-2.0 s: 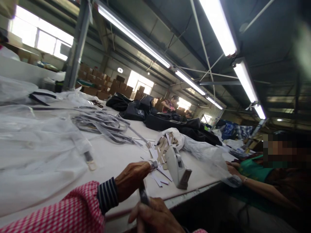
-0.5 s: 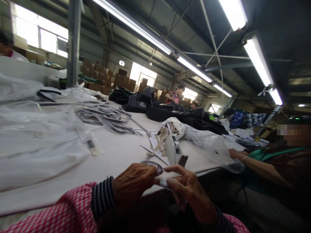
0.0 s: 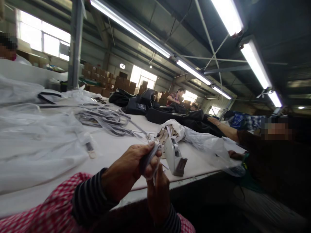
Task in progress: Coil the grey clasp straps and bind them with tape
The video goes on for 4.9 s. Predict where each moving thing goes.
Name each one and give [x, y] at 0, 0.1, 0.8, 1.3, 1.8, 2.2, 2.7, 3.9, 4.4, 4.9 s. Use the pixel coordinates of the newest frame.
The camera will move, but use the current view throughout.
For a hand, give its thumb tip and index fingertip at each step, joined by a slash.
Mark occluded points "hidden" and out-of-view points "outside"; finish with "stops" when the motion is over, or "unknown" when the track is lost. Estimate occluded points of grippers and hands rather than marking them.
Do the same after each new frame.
grey clasp strap in clear sleeve: [150, 156] [151, 152] [147, 169] [129, 127] [122, 118] [126, 136] [121, 155] [107, 163] [113, 158] [104, 170]
left hand: [155, 142]/[160, 156] [154, 137]/[160, 147] [149, 163]/[146, 187] [126, 114]/[133, 116] [120, 104]/[128, 109] [127, 143]/[129, 144] [123, 163]/[118, 165] [107, 140]/[111, 164] [107, 141]/[111, 149] [101, 175]/[105, 170]
right hand: [153, 171]/[152, 160] [148, 173]/[144, 165] [158, 152]/[153, 151] [126, 173]/[125, 165] [126, 155]/[122, 158] [130, 151]/[123, 162] [133, 160]/[134, 157] [115, 169]/[117, 151] [121, 160]/[119, 156] [107, 178]/[107, 169]

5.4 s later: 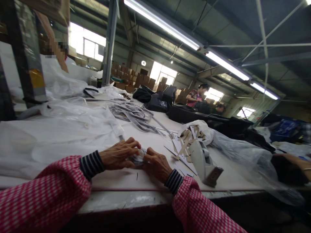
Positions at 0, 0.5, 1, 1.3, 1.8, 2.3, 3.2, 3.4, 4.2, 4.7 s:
grey clasp strap in clear sleeve: [138, 157] [142, 155] [145, 155] [144, 155] [144, 153] [144, 154] [145, 156] [144, 154] [146, 159] [144, 161]
white cardboard strip: hidden hidden hidden hidden hidden [177, 160] [151, 153] [152, 157] [146, 162] [146, 163]
left hand: [134, 164]/[140, 160] [137, 162]/[140, 162] [144, 162]/[142, 163] [142, 161]/[142, 162] [149, 156]/[143, 157] unknown
right hand: [143, 165]/[143, 163] [146, 164]/[145, 160] [159, 158]/[158, 149] [189, 162]/[186, 160] [181, 168]/[182, 167] [183, 164]/[181, 168] [152, 157]/[154, 162] [157, 154]/[155, 153] [148, 168]/[147, 174] [148, 166]/[149, 164]

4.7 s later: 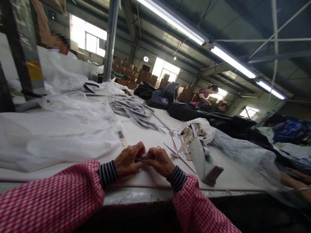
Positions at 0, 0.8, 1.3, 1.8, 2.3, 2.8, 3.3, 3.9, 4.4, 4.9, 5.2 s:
grey clasp strap in clear sleeve: [142, 157] [141, 150] [142, 152] [142, 152] [143, 146] [143, 149] [144, 149] [144, 148] [144, 146] stops
white cardboard strip: [144, 159] hidden hidden [139, 155] [141, 154] [142, 153] [143, 153] [142, 152] [142, 150] stops
piece of clear tape: hidden hidden hidden hidden hidden hidden hidden hidden [221, 170] [224, 182] [161, 161]
left hand: [142, 162]/[143, 155] [144, 162]/[143, 161] [144, 163]/[143, 161] [142, 157]/[140, 158] [142, 147]/[141, 153] [143, 153]/[142, 158] [142, 154]/[143, 154] [140, 152]/[141, 153] [138, 152]/[141, 151] [142, 151]/[142, 153] [144, 150]/[143, 153]
right hand: [146, 163]/[147, 161] [145, 160]/[145, 160] [146, 159]/[142, 159] [147, 161]/[143, 158] [146, 149]/[143, 148] [147, 156]/[143, 154] [224, 162]/[224, 166] [220, 164]/[221, 167] [224, 171]/[227, 177] [220, 178]/[226, 187] [162, 157]/[165, 163]

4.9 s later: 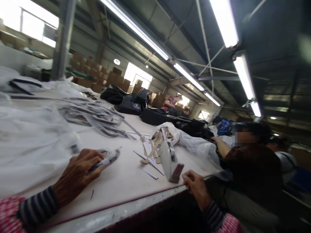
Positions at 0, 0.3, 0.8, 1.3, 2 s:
piece of clear tape: [183, 175] [125, 171] [105, 161] [103, 162] hidden
right hand: [180, 172]/[185, 179] [125, 166]/[129, 172] [104, 159]/[109, 166] [104, 160]/[110, 168] [108, 166]/[104, 158]

